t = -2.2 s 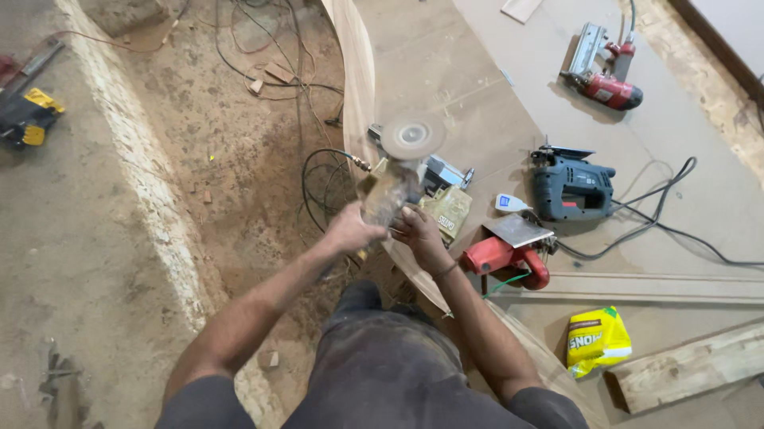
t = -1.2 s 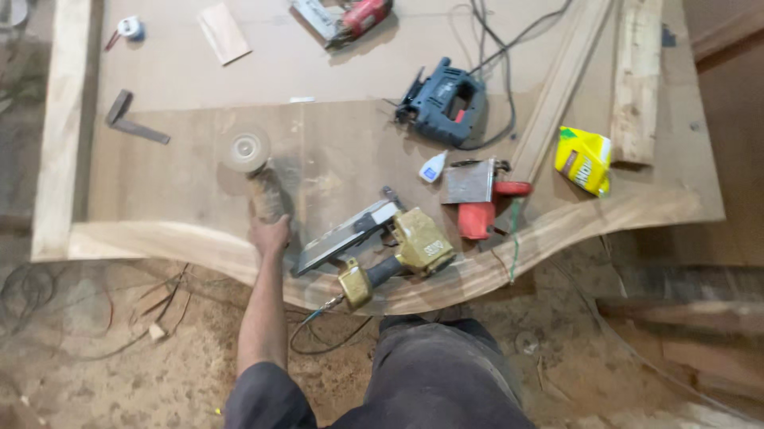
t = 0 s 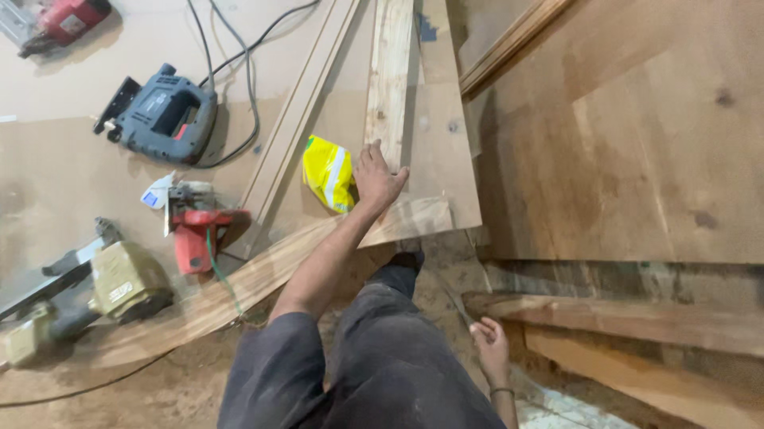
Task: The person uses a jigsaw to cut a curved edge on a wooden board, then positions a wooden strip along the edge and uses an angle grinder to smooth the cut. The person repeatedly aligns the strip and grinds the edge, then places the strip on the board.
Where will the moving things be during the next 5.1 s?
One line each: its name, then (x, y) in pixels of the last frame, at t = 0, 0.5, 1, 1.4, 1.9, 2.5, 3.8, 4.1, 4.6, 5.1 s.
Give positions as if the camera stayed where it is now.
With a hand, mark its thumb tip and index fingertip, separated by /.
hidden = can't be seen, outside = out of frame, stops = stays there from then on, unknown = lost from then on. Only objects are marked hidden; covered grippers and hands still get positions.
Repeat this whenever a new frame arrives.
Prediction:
long straight wooden plank: (390, 66) (392, 18) (411, 34) (427, 38) (429, 17) (423, 59) (415, 56) (415, 57) (422, 64) (432, 64)
left hand: (406, 170)/(374, 140) (405, 140)/(366, 113) (418, 148)/(434, 152) (449, 149)/(455, 151) (472, 163)/(426, 148) (456, 209)/(453, 229) (425, 204)/(419, 239) (425, 202)/(421, 240) (426, 200)/(423, 237) (449, 194)/(443, 227)
right hand: (470, 319)/(480, 309) (543, 210)/(548, 200) (466, 53)/(463, 39) (459, 57)/(453, 40) (467, 57)/(435, 38) (441, 73)/(403, 79) (436, 79)/(395, 79) (432, 78)/(396, 79) (419, 165)/(403, 165) (424, 171)/(415, 170)

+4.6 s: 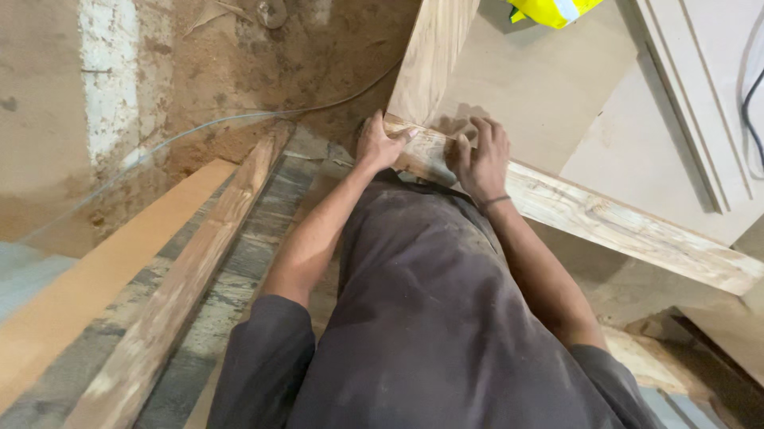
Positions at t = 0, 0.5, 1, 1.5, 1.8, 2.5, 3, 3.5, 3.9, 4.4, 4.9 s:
long straight wooden plank: (566, 207) (559, 210) (560, 204) (560, 204) (568, 207) (577, 211) (586, 212) (590, 210) (562, 191) (561, 204) (566, 206)
left hand: (417, 129)/(376, 104) (408, 159)/(374, 137) (407, 156)/(382, 138) (402, 136)/(381, 113) (392, 128)/(381, 110) (388, 126)/(378, 106) (390, 116)/(381, 99) (395, 93)/(384, 73) (370, 126)/(349, 125) (353, 127)/(354, 126) (358, 126)/(356, 136)
right hand: (463, 138)/(475, 120) (451, 144)/(458, 134) (447, 143)/(453, 131) (452, 129)/(454, 126) (451, 122)/(455, 119) (471, 203)/(491, 154) (479, 199)/(491, 147) (476, 192)/(496, 141) (606, 198)/(655, 190) (686, 250)/(685, 253) (687, 253)/(687, 255)

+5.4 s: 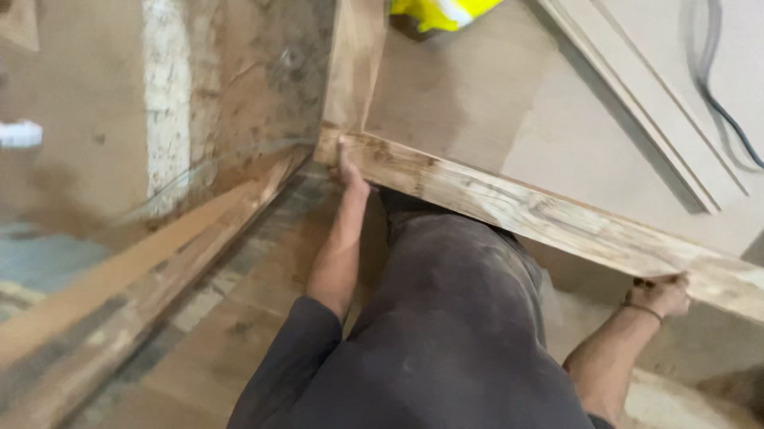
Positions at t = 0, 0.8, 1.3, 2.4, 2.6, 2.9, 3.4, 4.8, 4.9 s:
long straight wooden plank: (537, 217) (524, 209) (529, 206) (534, 214) (539, 213) (531, 207) (515, 201) stops
left hand: (340, 134)/(339, 139) (337, 130)/(326, 148) (329, 133)/(312, 149) (342, 152)/(344, 151) (351, 150)/(329, 159) (362, 152)/(314, 126) (369, 150)/(332, 124) (353, 113)/(338, 106) (354, 113)/(342, 107)
right hand: (692, 269)/(682, 264) (703, 262)/(687, 246) (704, 260)/(689, 245) (695, 266)/(677, 266) (691, 267)/(736, 314) (529, 218)/(574, 180) (469, 210)/(484, 157) stops

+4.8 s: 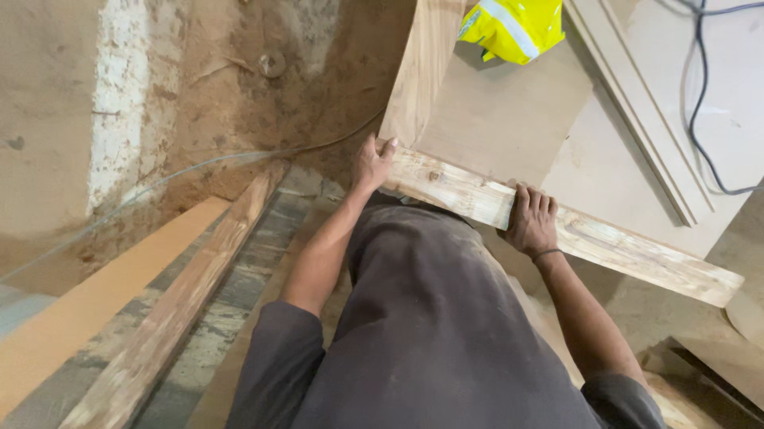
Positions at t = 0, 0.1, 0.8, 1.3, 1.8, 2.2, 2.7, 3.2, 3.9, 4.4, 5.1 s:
long straight wooden plank: (555, 226) (557, 225) (589, 204) (602, 188) (598, 169) (586, 160) (604, 167) (563, 161) (610, 166) (603, 169) (571, 169)
left hand: (397, 135)/(372, 126) (398, 136)/(376, 127) (394, 90)/(392, 75) (422, 51)/(402, 40) (418, 55)/(407, 34) (403, 74)/(393, 48) (405, 83)/(399, 59) (404, 90)/(407, 65) (412, 73)/(406, 46) (410, 64)/(405, 54) (401, 71)/(391, 63)
right hand: (500, 225)/(521, 182) (501, 228)/(520, 182) (527, 188)/(518, 147) (544, 127)/(553, 119) (528, 117)/(564, 100) (516, 133)/(550, 118) (521, 131)/(564, 125) (430, 139)/(473, 152) (513, 19)/outside (519, 21)/outside (460, 246)/(476, 252)

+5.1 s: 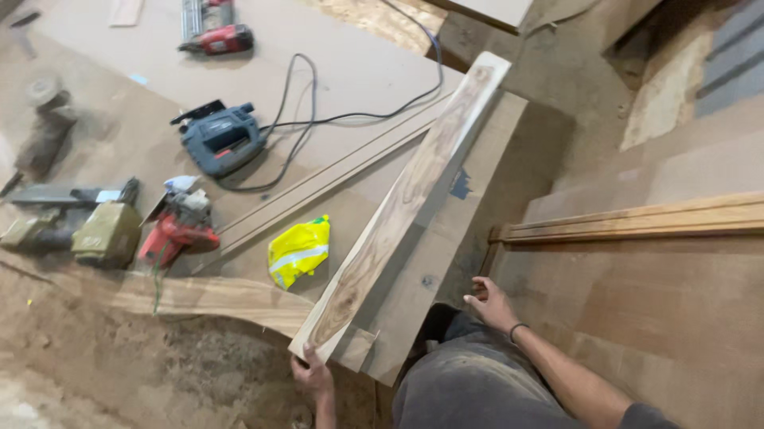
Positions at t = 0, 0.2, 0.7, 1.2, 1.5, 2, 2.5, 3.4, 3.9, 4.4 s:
long straight wooden plank: (403, 205) (406, 201) (422, 165) (422, 165) (422, 165) (422, 165) (422, 165) hidden hidden hidden
left hand: (308, 341)/(302, 344) (301, 344)/(271, 360) (449, 160)/(434, 153) (530, 58)/(521, 52) (540, 12)/(530, 10) (476, 103)/(468, 96) (486, 132)/(477, 130) outside unknown
right hand: (467, 297)/(476, 280) (498, 288)/(509, 274) (547, 197)/(552, 200) (571, 130)/(571, 137) (597, 58)/(601, 61) (563, 24)/(559, 28) outside outside unknown

